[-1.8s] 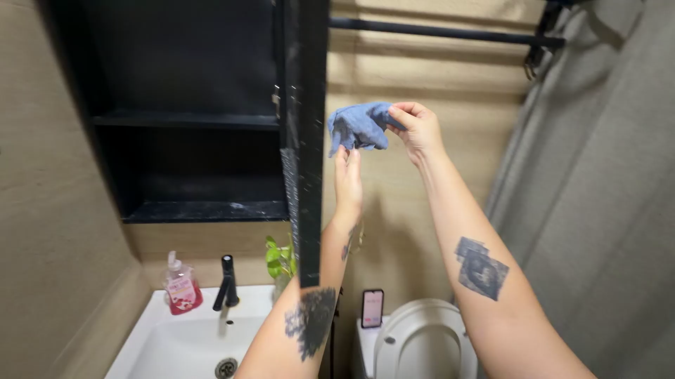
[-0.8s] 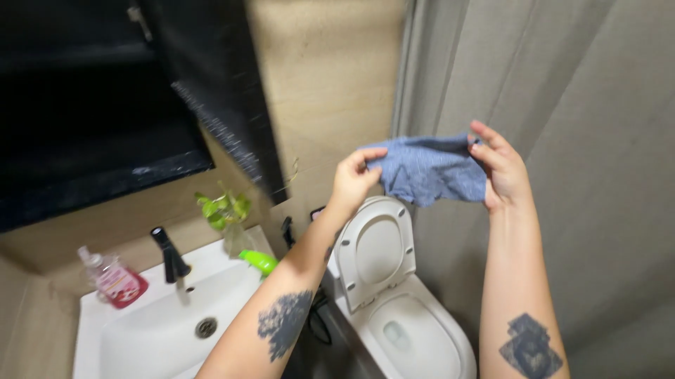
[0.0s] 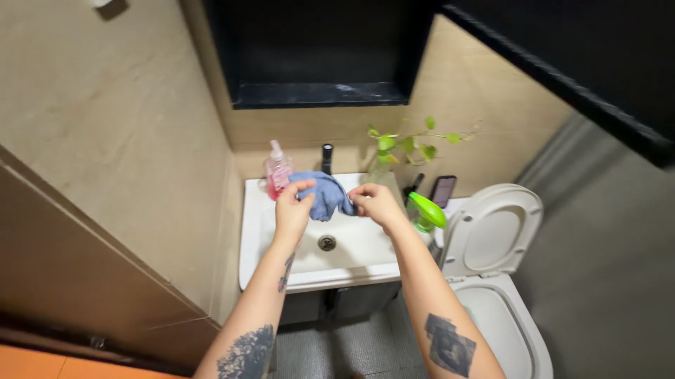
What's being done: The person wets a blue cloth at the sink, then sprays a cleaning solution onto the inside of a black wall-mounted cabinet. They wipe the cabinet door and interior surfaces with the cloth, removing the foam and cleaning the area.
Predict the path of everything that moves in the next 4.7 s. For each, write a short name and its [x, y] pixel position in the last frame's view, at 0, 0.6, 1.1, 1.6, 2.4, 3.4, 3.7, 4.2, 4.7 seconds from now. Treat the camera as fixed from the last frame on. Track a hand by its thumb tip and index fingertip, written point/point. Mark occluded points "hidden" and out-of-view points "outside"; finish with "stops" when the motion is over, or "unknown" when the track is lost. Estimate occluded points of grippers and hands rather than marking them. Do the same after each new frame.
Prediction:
blue cloth: [325, 195] [283, 261] [288, 265] [287, 256] [332, 256] [323, 254] [332, 267] [326, 253] [315, 250]
pink soap pump bottle: [278, 173] [281, 193] [277, 192] [246, 202] stops
black faucet handle: [327, 151] [327, 151] [327, 151] [327, 151] [311, 173] stops
left hand: [313, 197]/[314, 185] [259, 256]/[264, 248] [273, 257]/[279, 250] [277, 255]/[282, 247] [323, 243]/[328, 236] [315, 239]/[321, 237] [324, 240]/[331, 243] [316, 232]/[325, 242] [307, 236]/[318, 240]
right hand: [354, 199]/[351, 198] [276, 209]/[301, 187] [264, 204]/[295, 184] [268, 194]/[281, 179] [314, 185]/[321, 178] [319, 232]/[319, 234] [318, 230]/[320, 241] [342, 220]/[335, 230] [318, 229]/[317, 239]

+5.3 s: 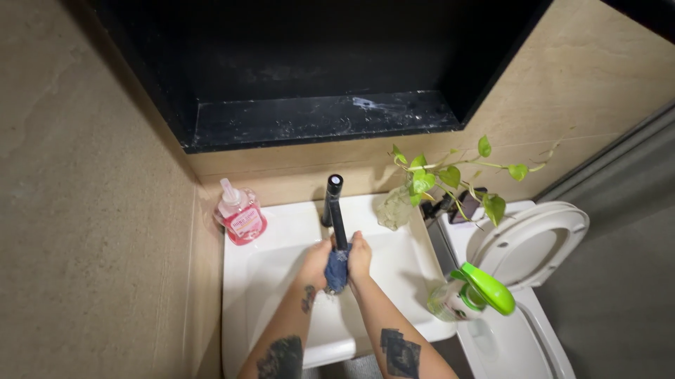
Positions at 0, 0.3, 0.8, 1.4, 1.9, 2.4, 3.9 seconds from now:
blue cloth: [336, 270] [338, 262] [338, 263] [360, 271] [334, 290] [295, 285] [292, 276]
spray bottle with green trigger head: [464, 296] [464, 296] [464, 296] [452, 298] [426, 294] [369, 301] [348, 301]
left hand: [331, 241]/[339, 243] [327, 251]/[330, 243] [330, 246]/[335, 247] [353, 248]/[354, 250] [334, 264]/[334, 266] [298, 269]/[298, 266] [295, 260]/[297, 255]
right hand: [356, 232]/[348, 243] [352, 256]/[351, 254] [361, 274]/[362, 271] [438, 304]/[481, 318] [414, 289]/[428, 273] [357, 309]/[348, 276] [330, 309]/[335, 293]

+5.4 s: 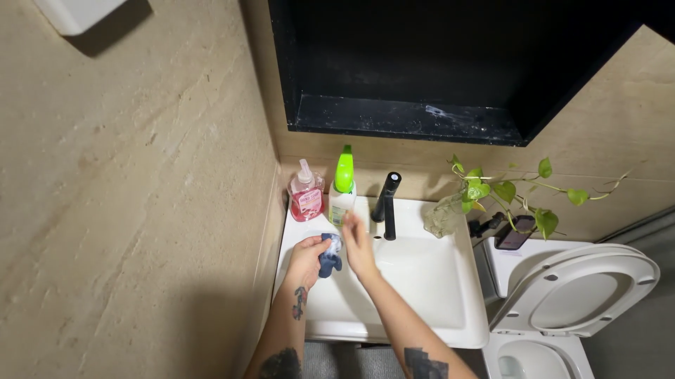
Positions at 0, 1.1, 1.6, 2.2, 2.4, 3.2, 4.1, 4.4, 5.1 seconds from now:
blue cloth: [330, 256] [346, 275] [340, 257] [366, 270] [382, 267] hidden [371, 255] [373, 256] [377, 260]
left hand: [327, 239]/[328, 237] [343, 239]/[348, 244] [336, 241]/[337, 239] [370, 248]/[376, 252] [381, 244]/[388, 240] [381, 248]/[384, 251] [363, 232]/[364, 235] [377, 235]/[375, 243] [378, 235]/[381, 239]
right hand: [344, 225]/[347, 213] [352, 236]/[346, 256] [349, 240]/[346, 249] [382, 243]/[377, 252] [397, 253]/[395, 262] [383, 228]/[382, 228] [384, 243]/[376, 237] [381, 246]/[377, 235] [390, 256]/[390, 252]

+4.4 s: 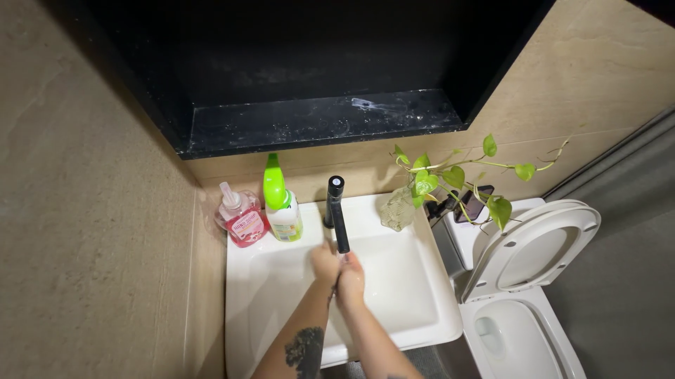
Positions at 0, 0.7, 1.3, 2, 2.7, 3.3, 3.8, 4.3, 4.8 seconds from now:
blue cloth: [336, 267] [341, 269] [333, 269] [334, 261] [334, 255] [340, 268] [350, 264] [340, 261] [360, 270]
left hand: [336, 242]/[336, 250] [336, 245]/[340, 249] [337, 263]/[332, 260] [321, 248]/[335, 251] [301, 250]/[302, 251] [320, 244]/[336, 250] [339, 243]/[348, 246] [331, 245]/[342, 243] [353, 256]/[350, 247]
right hand: [341, 257]/[335, 246] [355, 259]/[354, 255] [340, 243]/[330, 243] [339, 239]/[335, 256] [358, 248]/[355, 248] [347, 249]/[342, 247] [340, 213]/[341, 193] [325, 185]/[333, 184] [372, 254]/[348, 260]

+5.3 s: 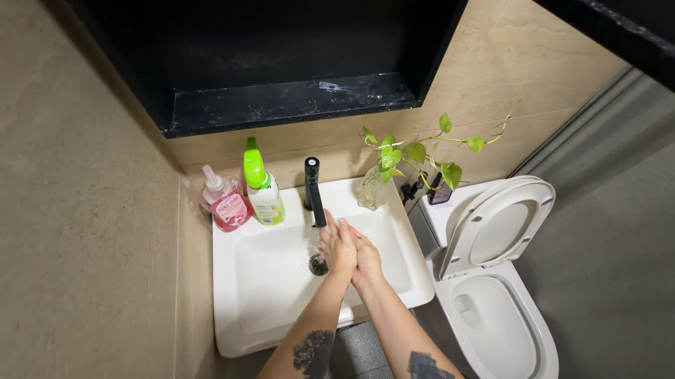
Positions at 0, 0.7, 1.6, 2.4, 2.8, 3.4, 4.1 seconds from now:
blue cloth: hidden hidden [332, 241] [318, 270] [265, 261] [207, 240] [192, 246]
spray bottle with green trigger head: [263, 192] [263, 192] [263, 192] [263, 192] [263, 192] [272, 209] [294, 225]
left hand: [344, 222]/[325, 211] [353, 200]/[340, 202] [321, 234]/[315, 233] [321, 264]/[305, 261] [247, 236]/[255, 229] [186, 221]/[200, 208] [155, 215]/[170, 211]
right hand: [353, 233]/[346, 228] [350, 199]/[345, 220] [332, 240]/[328, 232] [325, 224]/[322, 218] [272, 213]/[282, 180] [258, 196]/[273, 165] [229, 189]/[256, 171]

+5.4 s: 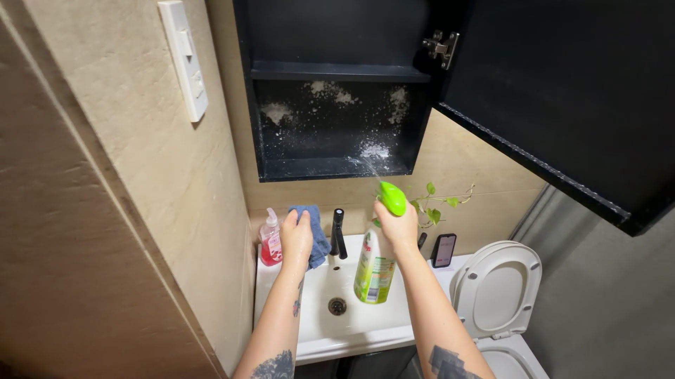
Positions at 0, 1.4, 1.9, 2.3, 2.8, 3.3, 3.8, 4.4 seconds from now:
blue cloth: [313, 235] [329, 169] [303, 165] [302, 163] [314, 153] [334, 168] [391, 157] [432, 165]
spray bottle with green trigger head: [379, 253] [418, 176] [379, 165] [363, 62] [419, 46] [397, 150] [511, 97] [629, 152]
left hand: [305, 213]/[308, 214] [320, 135]/[319, 138] [290, 135]/[283, 132] [290, 128]/[281, 124] [300, 119]/[290, 113] [325, 136]/[317, 131] [387, 122]/[384, 122] [431, 129]/[429, 122]
right hand: [377, 203]/[383, 201] [418, 105]/[424, 98] [356, 93]/[355, 92] outside outside [383, 81]/[404, 81] outside outside

